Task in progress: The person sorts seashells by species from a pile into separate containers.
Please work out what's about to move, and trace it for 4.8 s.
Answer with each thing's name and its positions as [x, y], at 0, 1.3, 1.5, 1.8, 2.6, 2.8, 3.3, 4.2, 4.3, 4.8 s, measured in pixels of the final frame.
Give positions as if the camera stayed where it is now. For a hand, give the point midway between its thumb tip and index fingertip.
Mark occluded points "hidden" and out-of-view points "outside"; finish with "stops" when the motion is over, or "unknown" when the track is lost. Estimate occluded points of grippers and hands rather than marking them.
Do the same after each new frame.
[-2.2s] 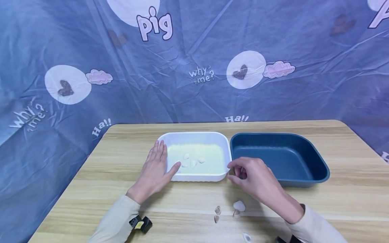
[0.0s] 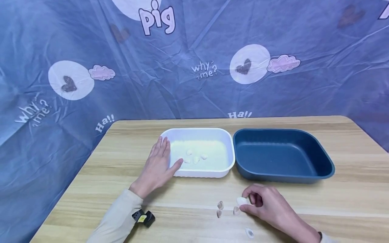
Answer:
white clam shell: [243, 201] [242, 203] [241, 199] [236, 192] [217, 166] [213, 163] [208, 157] [200, 160] stops
right hand: [246, 207] [245, 207] [245, 203] [240, 196] [221, 169] [217, 166] [212, 159] [206, 163] [205, 160] [215, 150]

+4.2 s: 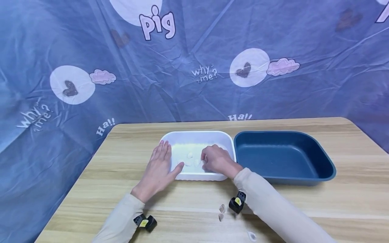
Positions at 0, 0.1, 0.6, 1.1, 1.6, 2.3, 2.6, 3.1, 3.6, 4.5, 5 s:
small white shell with grey center: [252, 236] [252, 236] [252, 236] [252, 236] [252, 236] [252, 236] [253, 235] [251, 234] [253, 233] [252, 237] [252, 222]
right hand: [207, 166] [206, 163] [216, 153] [240, 179] [249, 207] [255, 242] [254, 241] [254, 238] [255, 239] [254, 241] [256, 228]

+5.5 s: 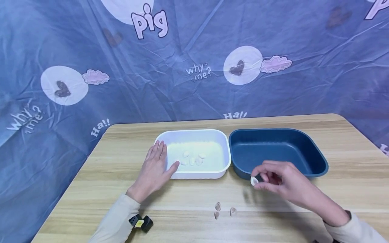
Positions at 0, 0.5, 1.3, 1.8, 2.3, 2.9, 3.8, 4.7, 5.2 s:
small white shell with grey center: [254, 181] [251, 162] [247, 163] stops
small brown conch shell: [233, 211] [233, 211] [233, 211] [233, 211] [233, 211] [233, 210] [234, 211] [237, 207] [241, 202]
right hand: [258, 187] [254, 164] [251, 163] [262, 172] [252, 200] [237, 213] [236, 218] [240, 214] [245, 207]

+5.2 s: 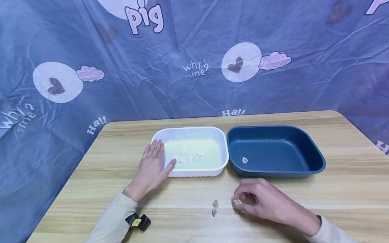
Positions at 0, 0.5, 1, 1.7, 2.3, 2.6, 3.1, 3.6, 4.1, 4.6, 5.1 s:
small brown conch shell: [238, 202] [257, 171] [258, 160] stops
small brown shell: [215, 204] [215, 204] [215, 204] [215, 204] [215, 204] [215, 204] [215, 204] [217, 202] [217, 204] [217, 205] [232, 193]
right hand: [242, 207] [261, 176] [263, 161] [258, 161] [244, 183] [230, 204] [219, 208] [221, 206] [220, 208] [222, 209] [235, 198]

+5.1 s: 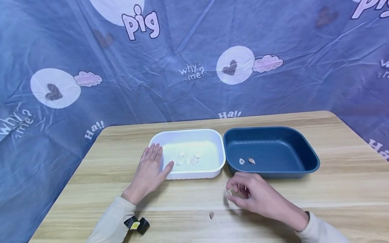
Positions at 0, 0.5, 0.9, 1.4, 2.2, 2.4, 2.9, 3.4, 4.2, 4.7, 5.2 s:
small brown shell: [229, 193] [250, 171] [265, 158] [262, 156] [261, 158] stops
right hand: [232, 197] [255, 174] [270, 160] [269, 157] [266, 160] [267, 159] [267, 154] [247, 174] [218, 211] [214, 215] [217, 212]

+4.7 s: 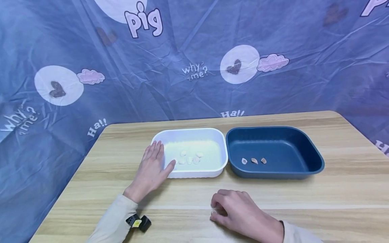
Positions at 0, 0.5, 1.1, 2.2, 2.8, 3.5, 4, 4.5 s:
small brown pointed shell: [213, 213] [216, 210] [218, 212] [221, 207] [227, 198] [265, 163] [273, 161] [272, 161]
right hand: [216, 216] [219, 213] [221, 216] [225, 210] [232, 202] [272, 167] [279, 164] [277, 164]

